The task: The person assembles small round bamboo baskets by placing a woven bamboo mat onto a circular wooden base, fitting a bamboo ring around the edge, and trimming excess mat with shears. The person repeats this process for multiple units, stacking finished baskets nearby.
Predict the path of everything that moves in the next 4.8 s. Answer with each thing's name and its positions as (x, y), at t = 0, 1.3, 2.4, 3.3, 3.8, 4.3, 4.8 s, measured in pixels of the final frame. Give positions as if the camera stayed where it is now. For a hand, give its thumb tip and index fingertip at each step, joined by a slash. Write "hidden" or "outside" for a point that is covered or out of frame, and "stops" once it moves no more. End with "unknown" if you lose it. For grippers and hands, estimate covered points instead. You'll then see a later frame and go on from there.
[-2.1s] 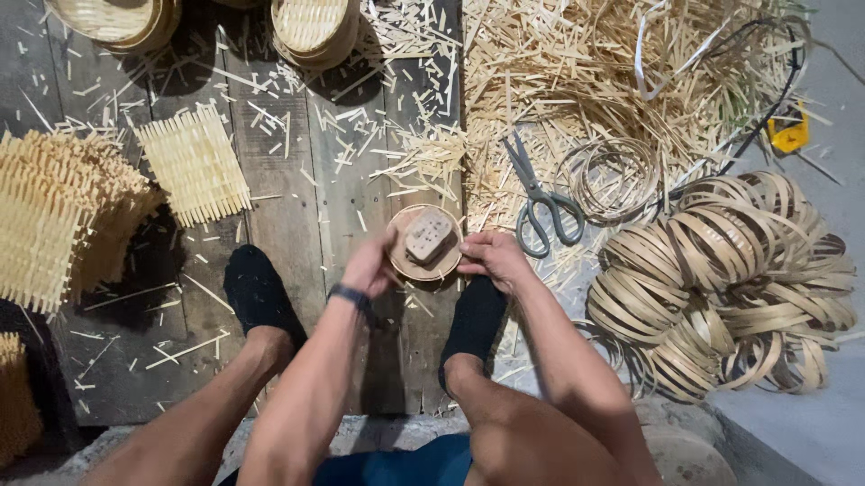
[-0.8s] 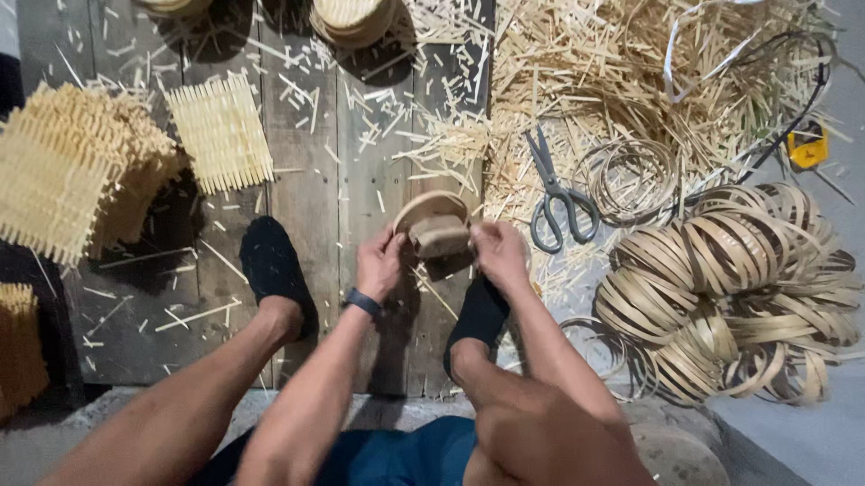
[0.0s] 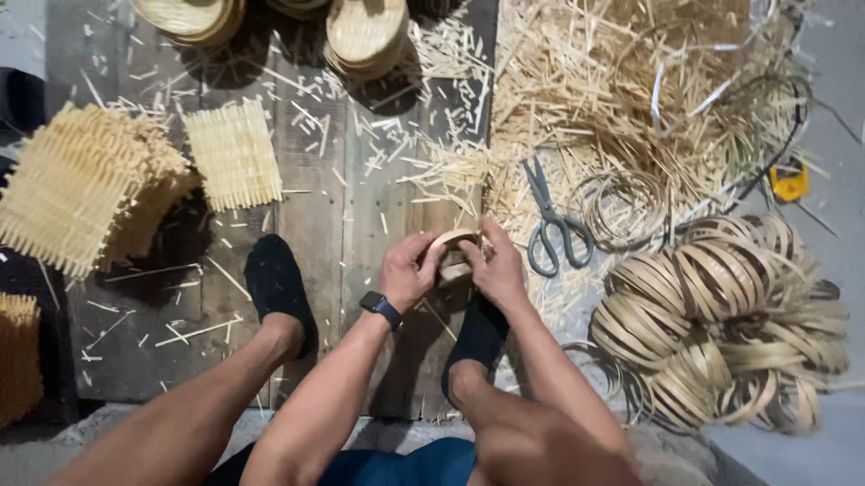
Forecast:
round wooden base with block handle: (456, 262) (491, 241) (428, 235) hidden hidden hidden hidden
small round bamboo basket: (453, 240) (339, 32) outside hidden hidden hidden hidden
woven bamboo mat: (232, 155) (232, 155) (226, 145) (417, 229) (422, 226) (435, 234) (435, 234)
left hand: (440, 244)/(436, 232) (271, 91)/(307, 84) (290, 177)/(258, 175) (391, 248)/(371, 222) (388, 232)/(375, 221) (355, 232)/(335, 222) (366, 225)/(349, 210)
right hand: (465, 244)/(481, 219) (499, 251)/(504, 235) (463, 263)/(456, 268) (458, 238)/(466, 235) (458, 241)/(469, 235) (644, 235)/(668, 217) (660, 206)/(668, 202)

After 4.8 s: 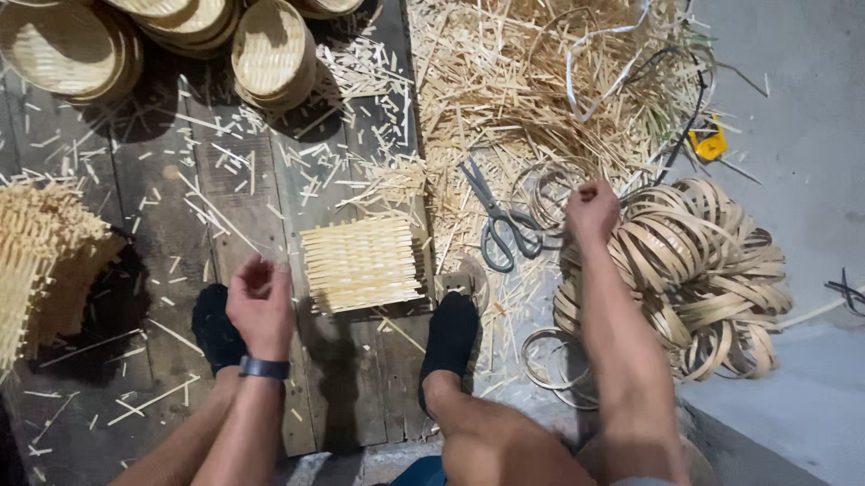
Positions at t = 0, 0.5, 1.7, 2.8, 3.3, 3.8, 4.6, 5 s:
thin bamboo ring: (557, 200) (407, 239) (307, 297) (349, 297) (345, 269) (363, 248) (368, 250) (369, 245)
left hand: (286, 266)/(266, 254) (403, 258)/(422, 248) (282, 240)/(315, 247) (308, 246)/(311, 271) (302, 233)/(304, 249) (324, 253)/(319, 247) (331, 252)/(324, 246) (333, 250)/(325, 245)
right hand: (569, 196)/(575, 192) (416, 285)/(427, 249) (354, 240)/(357, 226) (371, 237)/(391, 262) (377, 242)/(385, 245) (398, 237)/(402, 228) stops

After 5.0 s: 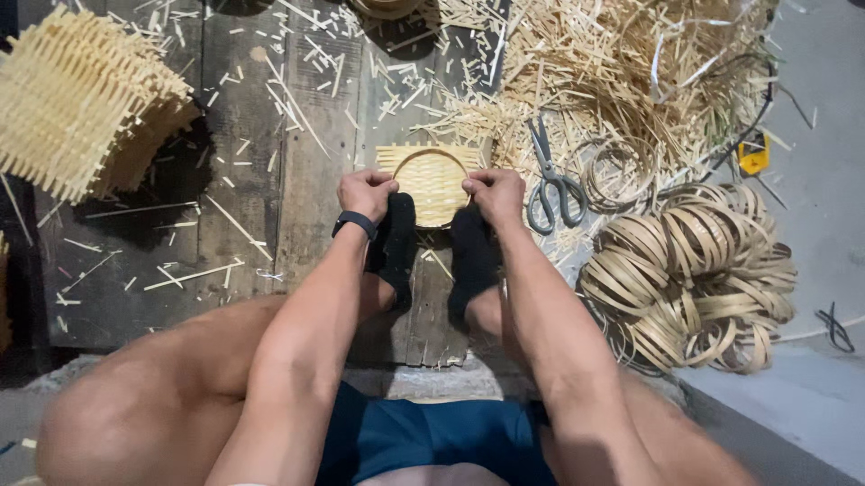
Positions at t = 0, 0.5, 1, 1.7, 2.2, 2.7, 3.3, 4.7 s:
woven bamboo mat: (430, 185) (430, 185) (449, 183) (453, 181) (450, 184) (442, 177) (467, 189) (516, 165)
thin bamboo ring: (431, 188) (442, 187) (444, 194) (443, 193) (441, 195) (438, 202) (447, 177) (457, 197)
grey metal shears: (550, 178) (550, 178) (550, 178) (550, 178) (550, 178) (550, 178) (550, 178) (538, 211)
left hand: (392, 185)/(386, 179) (423, 158)/(423, 147) (433, 158)/(431, 151) (431, 155)/(432, 150) (429, 156)/(425, 156) (425, 164)/(423, 172) (439, 188)/(440, 171) (457, 225)/(452, 174)
right hand: (466, 184)/(473, 178) (448, 210)/(447, 226) (433, 227)/(431, 239) (436, 227)/(440, 232) (426, 229)/(427, 244) (460, 172)/(468, 184) (605, 176)/(616, 175) (520, 235)/(527, 235)

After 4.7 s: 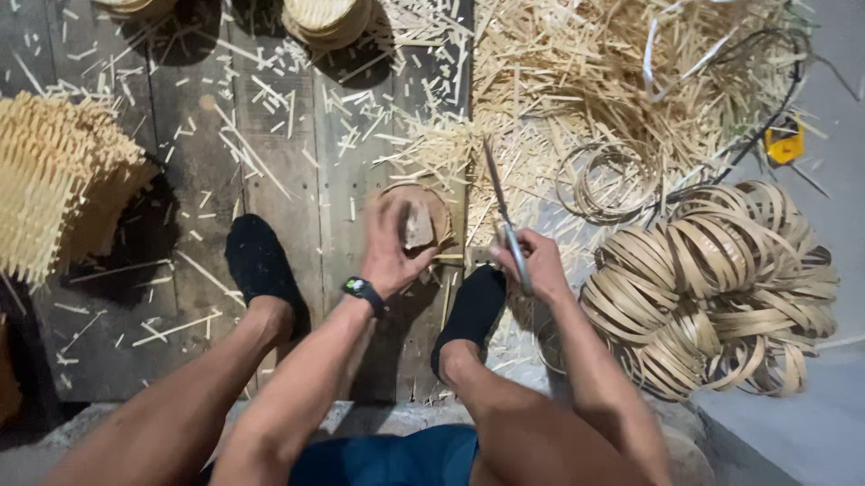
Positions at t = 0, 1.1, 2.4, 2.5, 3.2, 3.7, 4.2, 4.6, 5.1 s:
round wooden base with block handle: (418, 220) (417, 227) (439, 224) (441, 225) (434, 218) (430, 214) (433, 219) (438, 232) (436, 225)
woven bamboo mat: (418, 224) (413, 226) (435, 225) (437, 225) (435, 221) (432, 217) (433, 219) (437, 234) (434, 226)
thin bamboo ring: (415, 221) (412, 224) (434, 225) (436, 225) (433, 218) (431, 216) (433, 218) (436, 232) (434, 226)
grey metal shears: (507, 227) (473, 227) (497, 222) (497, 220) (529, 215) (482, 231) (521, 234) (485, 220) (500, 231)
left hand: (420, 249)/(404, 198) (410, 253)/(426, 215) (441, 249)/(434, 205) (440, 251)/(439, 207) (437, 251)/(442, 209) (438, 248)/(441, 206) (446, 244)/(423, 200) (436, 258)/(433, 210) (435, 251)/(418, 209)
right hand: (494, 252)/(504, 249) (489, 249)/(506, 228) (507, 241)/(527, 222) (512, 237)/(530, 223) (536, 235)/(548, 229) (467, 263)/(478, 244) (499, 254)/(523, 254) (494, 244)/(522, 219) (513, 249)/(530, 234)

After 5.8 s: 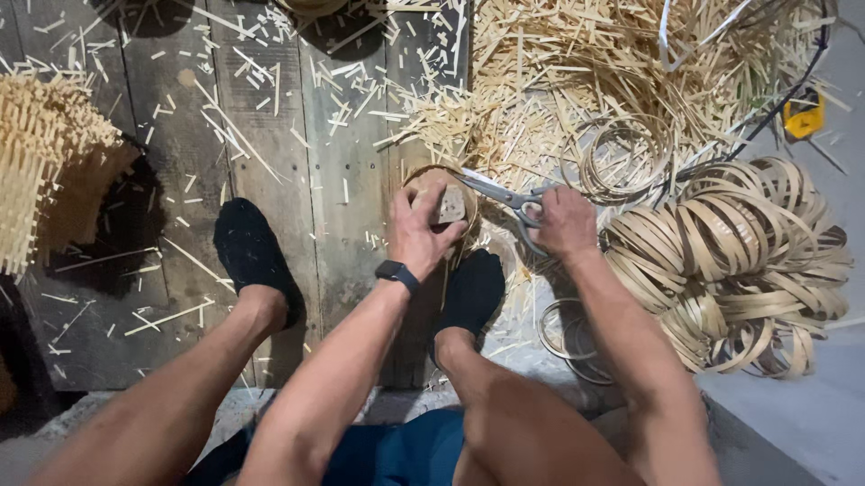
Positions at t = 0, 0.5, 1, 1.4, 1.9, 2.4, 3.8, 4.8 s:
round wooden base with block handle: (443, 204) (437, 199) (437, 202) (437, 204) (439, 207) (446, 207) (438, 231) (446, 228)
woven bamboo mat: (439, 204) (433, 199) (435, 202) (434, 204) (439, 206) (445, 207) (422, 208) outside
thin bamboo ring: (439, 204) (433, 199) (435, 202) (434, 204) (439, 206) (445, 207) (422, 208) outside
grey metal shears: (515, 201) (505, 193) (496, 194) (514, 192) (556, 173) (539, 173) stops
left hand: (456, 228)/(441, 184) (455, 225)/(453, 182) (449, 231)/(438, 180) (449, 237)/(444, 180) (411, 198)/(387, 179) (415, 194)/(407, 191) (414, 222)/(411, 201) outside
right hand: (527, 216)/(545, 200) (520, 212)/(543, 197) (514, 217)/(536, 196) (521, 216)/(545, 194) (533, 211)/(573, 192) (478, 197)/(479, 195) (458, 231)/(471, 204) (476, 220)/(459, 208)

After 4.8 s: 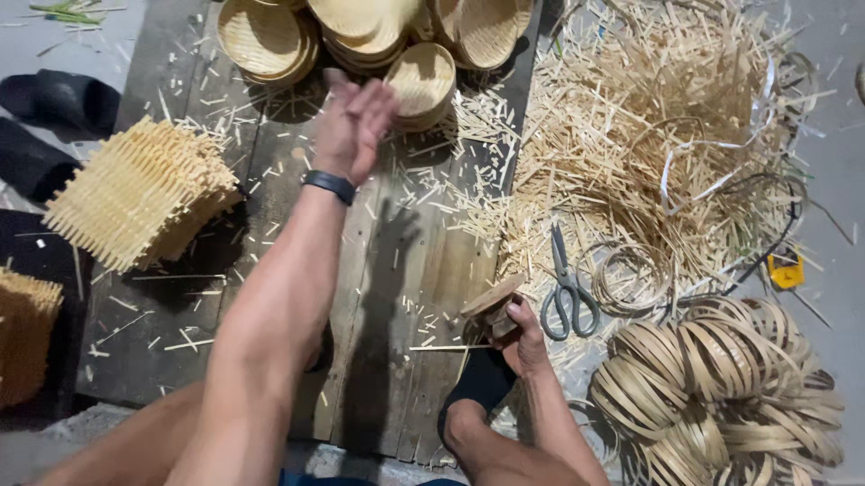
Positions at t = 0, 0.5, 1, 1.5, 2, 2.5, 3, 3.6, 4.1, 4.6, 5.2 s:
round wooden base with block handle: (495, 302) (449, 295) (441, 274) (441, 274) (441, 274) (441, 274) (441, 274) hidden hidden hidden hidden
woven bamboo mat: (368, 19) (343, 17) (343, 17) (343, 17) hidden hidden hidden hidden hidden hidden hidden
thin bamboo ring: (368, 19) (343, 17) (343, 17) (343, 17) hidden hidden hidden hidden hidden hidden hidden
small stack of woven bamboo mats: hidden hidden (154, 170) (231, 162) (330, 185) (338, 185) stops
woven bamboo mat: hidden hidden hidden hidden hidden (323, 186) (321, 180) (452, 261) stops
woven bamboo mat: hidden hidden hidden hidden hidden hidden hidden (449, 204) (457, 202) (311, 190) (311, 190)
left hand: (344, 109)/(361, 113) (432, 275)/(431, 271) (208, 214)/(133, 168) (245, 210)/(235, 190) (336, 227)/(323, 204) (282, 201)/(272, 201) (277, 189)/(271, 193) (418, 257)/(406, 241) (410, 261)/(398, 239) (336, 233)/(289, 223) (414, 264)/(406, 260)
right hand: (513, 307)/(496, 297) (482, 290)/(466, 285) (484, 302)/(477, 302) (485, 299)/(479, 301) (480, 298)/(473, 300) (478, 298)/(472, 298) (481, 294)/(475, 296) (482, 278)/(487, 272) (507, 249)/(504, 245) (496, 259)/(499, 264) (481, 278)/(486, 272)

